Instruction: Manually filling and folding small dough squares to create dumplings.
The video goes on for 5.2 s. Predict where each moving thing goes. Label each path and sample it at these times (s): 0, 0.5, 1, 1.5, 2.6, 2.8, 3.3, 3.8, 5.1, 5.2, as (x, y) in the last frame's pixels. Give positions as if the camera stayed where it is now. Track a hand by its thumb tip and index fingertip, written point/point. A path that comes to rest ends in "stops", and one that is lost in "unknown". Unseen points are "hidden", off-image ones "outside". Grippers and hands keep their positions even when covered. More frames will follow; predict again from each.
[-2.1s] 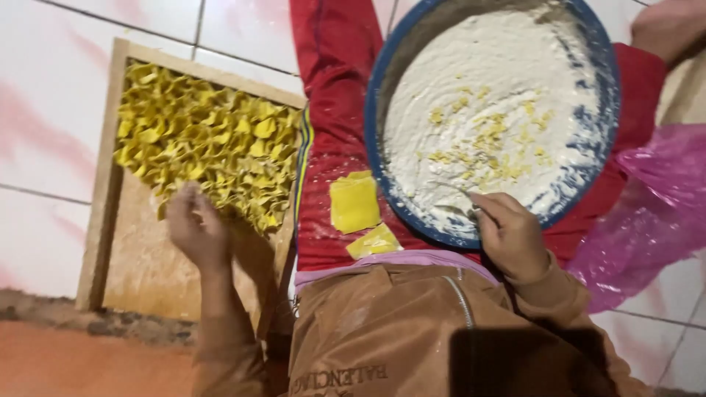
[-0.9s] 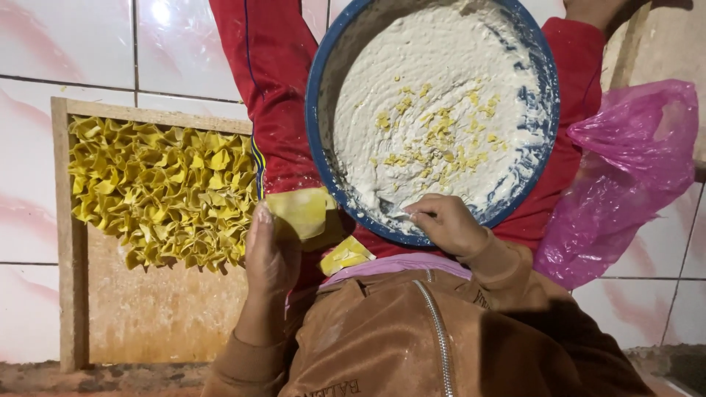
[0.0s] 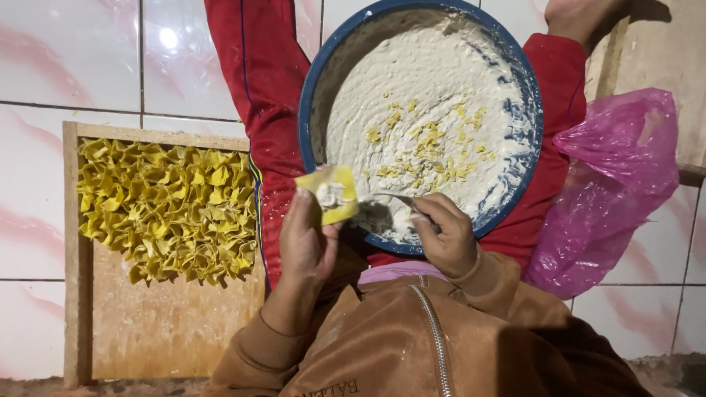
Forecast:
metal fork: (395, 198) (369, 230) (374, 231) (377, 238) (375, 199) (366, 209) (433, 189) (431, 197) (397, 222) (393, 219)
yellow dough square: (330, 194) (360, 203) (368, 221) (366, 220) (376, 216) (372, 219) (181, 251) (128, 266) hidden hidden
yellow dough square: hidden hidden hidden hidden hidden hidden (315, 232) (315, 232) (299, 215) (307, 210)
left hand: (306, 195)/(322, 180) (342, 188)/(356, 206) (357, 213)/(378, 204) (366, 225)/(367, 211) (367, 224)/(369, 207) (368, 229)/(370, 218) (183, 248)/(175, 248) (136, 267)/(127, 269) (286, 228)/(278, 211) (299, 219)/(293, 209)
right hand: (415, 213)/(406, 203) (389, 218)/(383, 214) (387, 219)/(380, 215) (383, 221)/(375, 217) (372, 219)/(379, 207) (375, 213)/(375, 210) (415, 212)/(420, 210) (416, 216)/(422, 212) (410, 228)/(401, 226) (412, 228)/(401, 222)

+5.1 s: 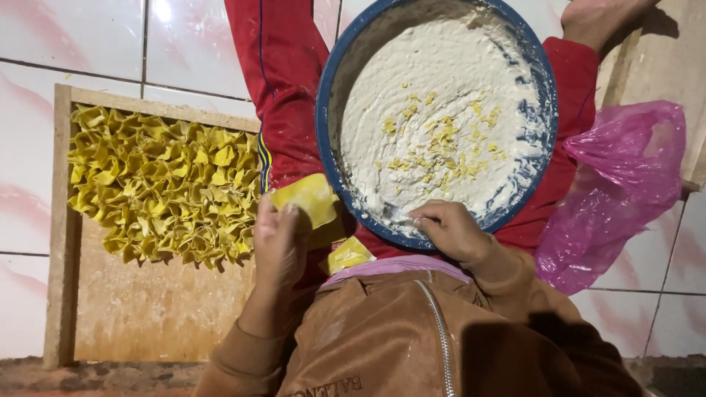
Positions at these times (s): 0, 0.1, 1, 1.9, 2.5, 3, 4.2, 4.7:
metal fork: (402, 214) (399, 210) (386, 218) (400, 232) (438, 202) (413, 209) (393, 215) (389, 223)
yellow dough square: (306, 200) (314, 195) (369, 203) (383, 214) (403, 230) (414, 226) (383, 229) (379, 253)
left hand: (292, 212)/(283, 194) (305, 204)/(299, 193) (344, 192)/(366, 190) (383, 221)/(388, 213) (398, 232)/(396, 219) (406, 237)/(414, 216) (382, 228)/(378, 215) (379, 258)/(381, 247)
right hand: (414, 221)/(406, 218) (418, 220)/(407, 214) (397, 213)/(393, 204) (404, 223)/(398, 224) (429, 222)/(424, 228) (413, 231)/(417, 225) (403, 227)/(397, 218) (387, 236)/(382, 227)

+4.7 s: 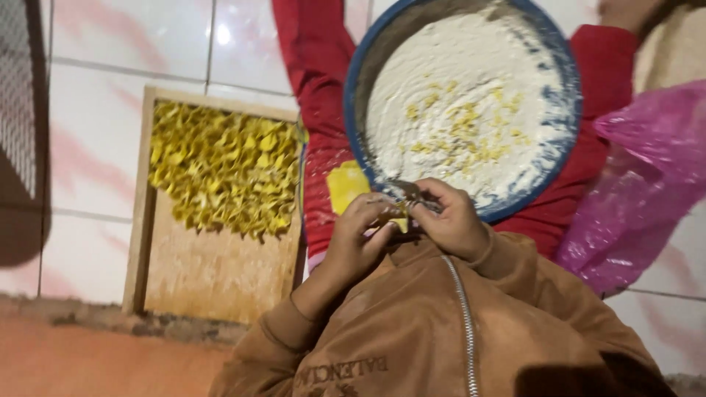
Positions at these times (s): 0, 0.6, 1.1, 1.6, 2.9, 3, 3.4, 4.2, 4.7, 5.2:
metal fork: (408, 192) (467, 173) (468, 178) (449, 191) (427, 189) (426, 194) (424, 201) (426, 177) (443, 168) (435, 173)
yellow dough square: (398, 218) (164, 225) (171, 198) hidden hidden hidden hidden hidden hidden hidden
yellow dough square: hidden (352, 185) (352, 185) (352, 185) (353, 180) (351, 182) (361, 175) (384, 157) (393, 159) (406, 159)
left hand: (398, 222)/(400, 211) (163, 223)/(166, 226) (172, 208)/(175, 214) (364, 205)/(362, 196) (343, 183)/(337, 181) (341, 188)/(337, 193) (348, 174)/(346, 190) (360, 151)/(376, 144) (367, 157)/(377, 155) (384, 150)/(395, 165)
right hand: (406, 204)/(402, 196) (456, 194)/(456, 181) (461, 201)/(459, 189) (472, 199)/(463, 195) (441, 197)/(435, 207) (442, 200)/(438, 207) (444, 205)/(436, 202) (453, 193)/(446, 183) (472, 192)/(463, 182) (461, 194)/(453, 188)

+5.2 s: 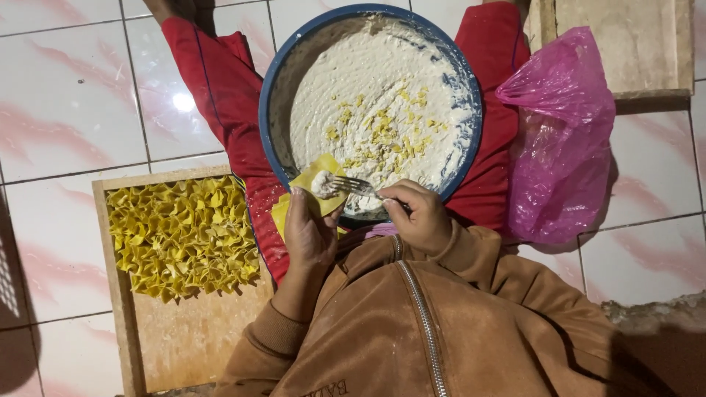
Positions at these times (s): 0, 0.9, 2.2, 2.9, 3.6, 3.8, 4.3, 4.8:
metal fork: (357, 186) (350, 211) (388, 177) (368, 179) (358, 179) (350, 188) (369, 180) (363, 176)
yellow dough square: (322, 184) (355, 210) (361, 207) (361, 206) (337, 204) (345, 205) (349, 208) (266, 230)
left hand: (299, 182)/(313, 193) (333, 205)/(348, 228) (349, 209)/(351, 200) (354, 209)/(350, 198) (332, 209)/(327, 196) (341, 208)/(334, 197) (346, 213)/(334, 199) (273, 234)/(269, 229)
right hand: (387, 199)/(378, 195) (366, 207)/(363, 201) (387, 192)/(382, 192) (358, 213)/(366, 193) (364, 207)/(360, 189) (359, 198)/(356, 193) (365, 203)/(363, 189) (363, 199)/(361, 184)

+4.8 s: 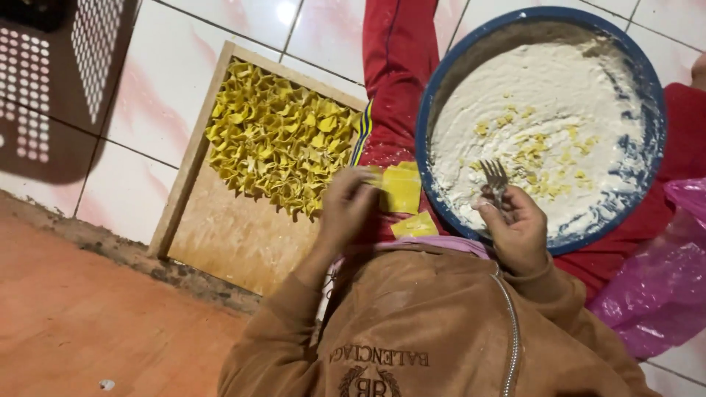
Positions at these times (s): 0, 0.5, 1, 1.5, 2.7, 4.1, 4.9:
blue basin of white filling: (541, 130) (541, 130) (541, 130) (541, 130) (541, 130) (541, 130) (552, 109)
metal fork: (496, 183) (494, 185) (491, 185) (493, 191) (508, 188) (490, 204) (587, 173)
yellow dough square: (370, 179) (199, 174) (211, 142) hidden hidden hidden hidden
stack of yellow dough squares: (400, 189) (400, 189) (400, 189) (400, 189) (400, 189) (426, 196) (447, 94)
small pile of yellow dough squares: (414, 226) (414, 226) (414, 226) (414, 226) (428, 238) (420, 197) (438, 96)
left hand: (376, 186)/(378, 180) (203, 178)/(203, 175) (216, 154)/(218, 149) (210, 141)/(215, 137) (402, 234)/(408, 220) (408, 201)/(411, 189) (427, 100)/(420, 94)
right hand: (482, 204)/(488, 189) (487, 207)/(491, 200) (482, 209)/(489, 195) (487, 209)/(496, 198) (535, 196)/(523, 188) (525, 206)/(509, 197) (598, 188)/(591, 184)

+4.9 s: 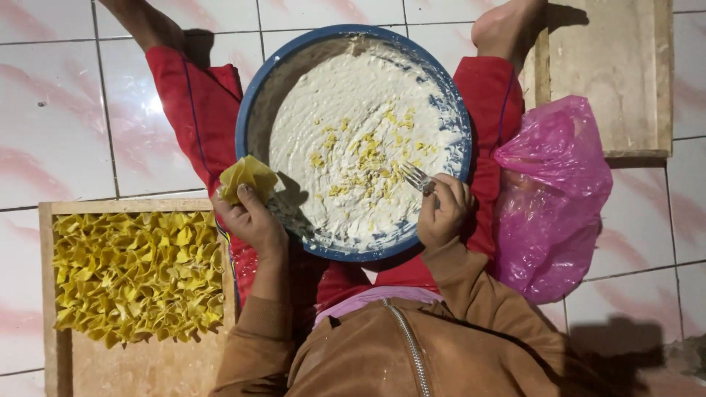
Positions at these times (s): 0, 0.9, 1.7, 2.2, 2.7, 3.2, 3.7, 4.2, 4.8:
blue basin of white filling: (354, 143) (340, 82) (341, 70) (341, 71) (342, 72) (343, 73) (343, 69) (345, 93) (370, 186)
metal fork: (418, 180) (400, 104) (397, 101) (391, 108) (391, 103) (381, 113) (338, 181) (352, 176) (362, 278)
stack of yellow dough squares: (247, 179) (227, 96) (241, 91) (250, 94) (251, 99) (237, 99) (232, 97) (244, 127) (277, 307)
small pile of yellow dough squares: (247, 179) (227, 96) (241, 92) (251, 94) (251, 100) (237, 100) (233, 98) (244, 128) (277, 306)
left hand: (241, 187)/(231, 183) (234, 108)/(211, 96) (236, 109)/(216, 88) (241, 105)/(237, 95) (243, 117)/(233, 100) (239, 111)/(223, 95) (232, 103)/(211, 95) (243, 135)/(223, 132) (261, 329)/(258, 327)
right hand: (433, 189)/(426, 188) (419, 119)/(411, 123) (414, 117)/(410, 115) (408, 123)/(403, 121) (404, 119)/(403, 120) (398, 123)/(396, 124) (357, 163)/(360, 168) (376, 182)/(367, 179) (382, 284)/(379, 281)

